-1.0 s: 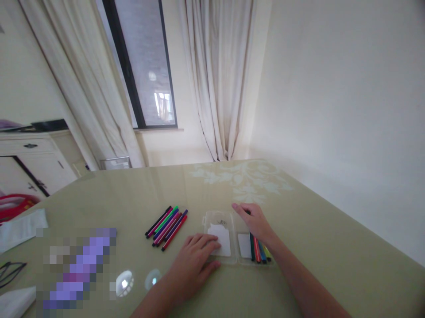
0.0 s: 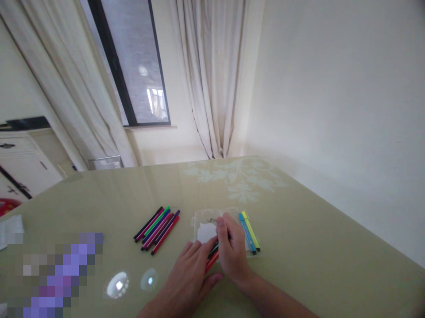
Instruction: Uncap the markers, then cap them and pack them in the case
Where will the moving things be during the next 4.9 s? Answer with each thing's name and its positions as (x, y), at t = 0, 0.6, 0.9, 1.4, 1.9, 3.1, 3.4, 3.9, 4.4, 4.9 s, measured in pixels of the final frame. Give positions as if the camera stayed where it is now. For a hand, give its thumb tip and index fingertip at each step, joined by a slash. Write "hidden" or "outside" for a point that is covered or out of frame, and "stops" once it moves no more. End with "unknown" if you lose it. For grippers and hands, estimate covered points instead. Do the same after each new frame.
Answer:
clear plastic marker case: (224, 232) (224, 232) (224, 232) (224, 232) (224, 232) (238, 222) (255, 218) (267, 219) stops
yellow marker: (251, 231) (251, 231) (252, 234) (253, 239) (254, 243) (188, 230) (188, 230) (184, 230) (192, 230) (199, 239)
light blue marker: (247, 233) (247, 233) (247, 233) (247, 233) (248, 244) (184, 226) (180, 226) (172, 231) stops
dark green marker: (214, 250) (180, 224) (179, 226) (171, 231) stops
orange marker: (212, 261) (177, 221) stops
left hand: (217, 265)/(218, 241) (173, 234)/(174, 227) (177, 233)/(174, 228) (203, 249)/(204, 230) (209, 258)/(211, 240) (178, 237)/(181, 229) (183, 236)/(183, 226) (180, 235)/(181, 228) (189, 233)/(191, 235) (201, 240)/(201, 243)
right hand: (220, 219)/(219, 239) (236, 201)/(240, 214) (234, 205)/(238, 214) (236, 205)/(240, 213) (231, 200)/(243, 212) (239, 219)/(226, 208) (254, 210)/(243, 201) (258, 205)/(254, 202) (237, 201)/(235, 200) (203, 234)/(203, 240)

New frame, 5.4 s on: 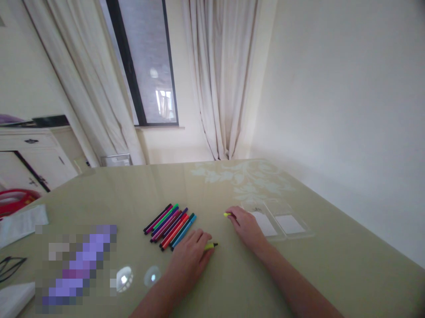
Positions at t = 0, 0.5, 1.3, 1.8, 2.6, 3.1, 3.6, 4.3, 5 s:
yellow marker: (209, 246) (214, 255) (204, 261) stops
light blue marker: (183, 231) (183, 231) (191, 222) (201, 233) (201, 237) (199, 237) (200, 255) stops
dark green marker: (181, 230) (181, 230) (181, 230) (181, 230) (181, 230) (181, 230) (188, 222) (200, 236) (190, 236)
left hand: (209, 248)/(212, 243) (216, 255)/(216, 257) (188, 230)/(187, 226) (195, 234)/(196, 236) (208, 237)/(200, 242) (205, 236)/(200, 233) (186, 227)/(186, 224) (205, 235)/(201, 240) (205, 230)/(191, 239)
right hand: (229, 215)/(224, 215) (227, 218)/(221, 218) (221, 221)/(215, 218) (209, 233)/(205, 223) (208, 233)/(205, 234) (225, 217)/(224, 218) (225, 215)/(221, 216) (207, 238)/(201, 233) (218, 223)/(212, 220)

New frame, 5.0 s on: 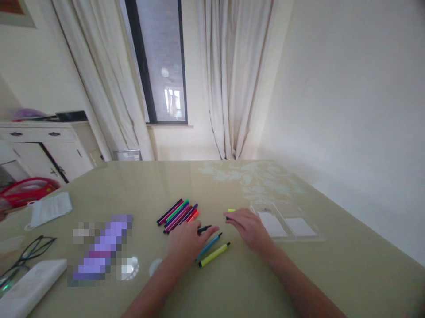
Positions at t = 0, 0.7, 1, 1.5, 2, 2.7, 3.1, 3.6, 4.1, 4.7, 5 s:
dark green marker: (203, 230) (215, 242) (213, 246) stops
orange marker: (193, 217) (193, 217) (198, 217) (228, 225) (206, 220) (211, 241) stops
red marker: (184, 223) (184, 223) (184, 223) (184, 223) (187, 220) (193, 215) (201, 217) (222, 226) (207, 219) (212, 236) (212, 236)
dark purple marker: (185, 218) (185, 218) (185, 218) (185, 218) (185, 218) (185, 218) (185, 218) (185, 218) (185, 218) (196, 209) (199, 213)
dark green marker cap: (228, 219) (234, 217) (233, 216) (236, 210) stops
left hand: (214, 226)/(200, 234) (209, 228)/(207, 235) (190, 220)/(189, 219) (214, 230)/(214, 232) (208, 225)/(199, 227) (189, 218)/(188, 219) (196, 220)/(195, 223) (216, 232)/(214, 238) (210, 226)/(205, 223) (188, 217)/(187, 216) (190, 220)/(188, 220)
right hand: (228, 221)/(222, 217) (235, 219)/(232, 219) (235, 217)/(233, 217) (218, 232)/(216, 228) (227, 217)/(225, 218) (235, 218)/(235, 219) (227, 221)/(224, 215) (218, 234)/(217, 233) (233, 214)/(231, 216) (234, 219)/(234, 222) (235, 216)/(234, 218)

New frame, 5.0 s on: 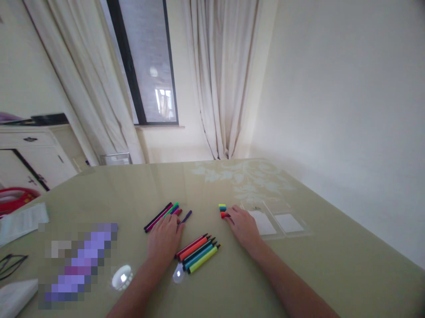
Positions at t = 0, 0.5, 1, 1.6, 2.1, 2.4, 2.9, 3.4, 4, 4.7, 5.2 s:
dark purple marker: (186, 217) (210, 220) (206, 235) (198, 233) (191, 241) stops
brown marker: (178, 213) (178, 213) (178, 213) (178, 213) (177, 219) (198, 220) (206, 231) (192, 233) (186, 240) stops
magenta marker: (169, 222) (169, 222) (169, 222) (169, 222) (169, 222) (169, 222) (169, 222) (169, 222) (181, 217) (208, 235) (203, 235)
left hand: (181, 223)/(179, 224) (199, 227)/(200, 229) (210, 241)/(201, 246) (195, 225)/(190, 235) (175, 221)/(172, 222) (193, 223)/(194, 226) (206, 235)/(206, 238) (189, 222)/(187, 228) (179, 218)/(178, 221) (209, 236)/(207, 243) (206, 234)/(206, 235)
right hand: (226, 217)/(226, 218) (215, 223)/(212, 218) (209, 240)/(205, 237) (229, 220)/(225, 221) (226, 219)/(224, 219) (215, 227)/(212, 217) (213, 233)/(207, 230) (228, 221)/(223, 220) (226, 218)/(224, 219) (210, 236)/(211, 235) (212, 234)/(205, 231)

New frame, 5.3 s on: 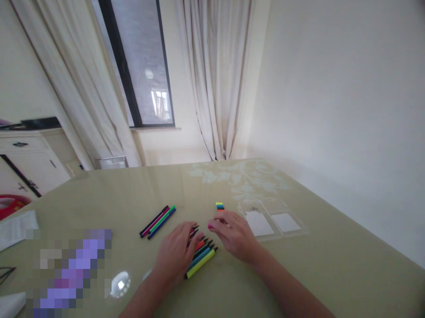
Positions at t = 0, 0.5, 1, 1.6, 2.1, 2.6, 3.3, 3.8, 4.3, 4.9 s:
magenta marker: (192, 230) (182, 240) stops
dark blue marker: (161, 224) (161, 224) (170, 217) (203, 230) (190, 232) (181, 236) stops
bright green marker: (163, 220) (163, 220) (163, 220) (163, 220) (163, 220) (172, 212) (205, 228) (203, 234) (198, 237) (180, 230)
magenta marker cap: (211, 227) (234, 216) stops
dark blue marker cap: hidden hidden hidden hidden (212, 228) (233, 210) stops
left hand: (197, 231)/(199, 229) (171, 220)/(172, 221) (163, 223)/(163, 220) (195, 231)/(197, 233) (198, 233)/(186, 242) (173, 220)/(173, 224) (195, 231)/(198, 231) (204, 239)/(202, 237) (205, 238)/(195, 244) (180, 220)/(176, 234)
right hand: (214, 227)/(208, 225) (235, 215)/(234, 218) (227, 213)/(223, 213) (210, 231)/(206, 224) (214, 228)/(209, 225) (235, 211)/(231, 212) (212, 229)/(206, 224) (207, 238)/(203, 231) (206, 238)/(201, 232) (231, 214)/(230, 214)

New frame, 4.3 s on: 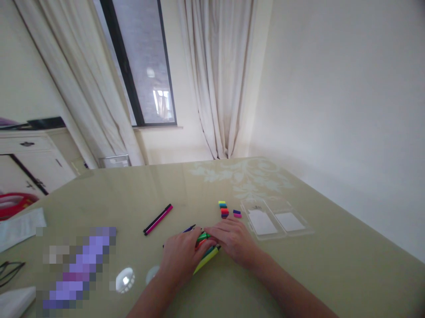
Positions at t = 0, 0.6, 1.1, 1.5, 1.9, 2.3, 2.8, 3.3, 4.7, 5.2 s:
bright green marker: (203, 237) (185, 228) stops
deep pink marker: (159, 221) (159, 221) (159, 221) (168, 218) (208, 229) (204, 238) (184, 223) (177, 228) (177, 228) hidden
black marker: (157, 218) (157, 218) (157, 218) (157, 218) (157, 218) (157, 218) (157, 218) (167, 214) (177, 222) hidden
left hand: (208, 237)/(198, 242) (184, 219)/(179, 232) (166, 220)/(164, 220) (164, 220)/(163, 219) (201, 232)/(205, 231) (207, 240)/(197, 245) (185, 220)/(181, 225) (158, 218)/(158, 218) (170, 220)/(173, 220) (201, 235)/(183, 219)
right hand: (210, 237)/(204, 231) (234, 213)/(233, 213) (239, 218)/(237, 217) (237, 217)/(235, 219) (210, 233)/(208, 227) (209, 238)/(207, 238) (238, 204)/(235, 206) (237, 205)/(233, 208) (238, 208)/(233, 207) (237, 222)/(234, 221)

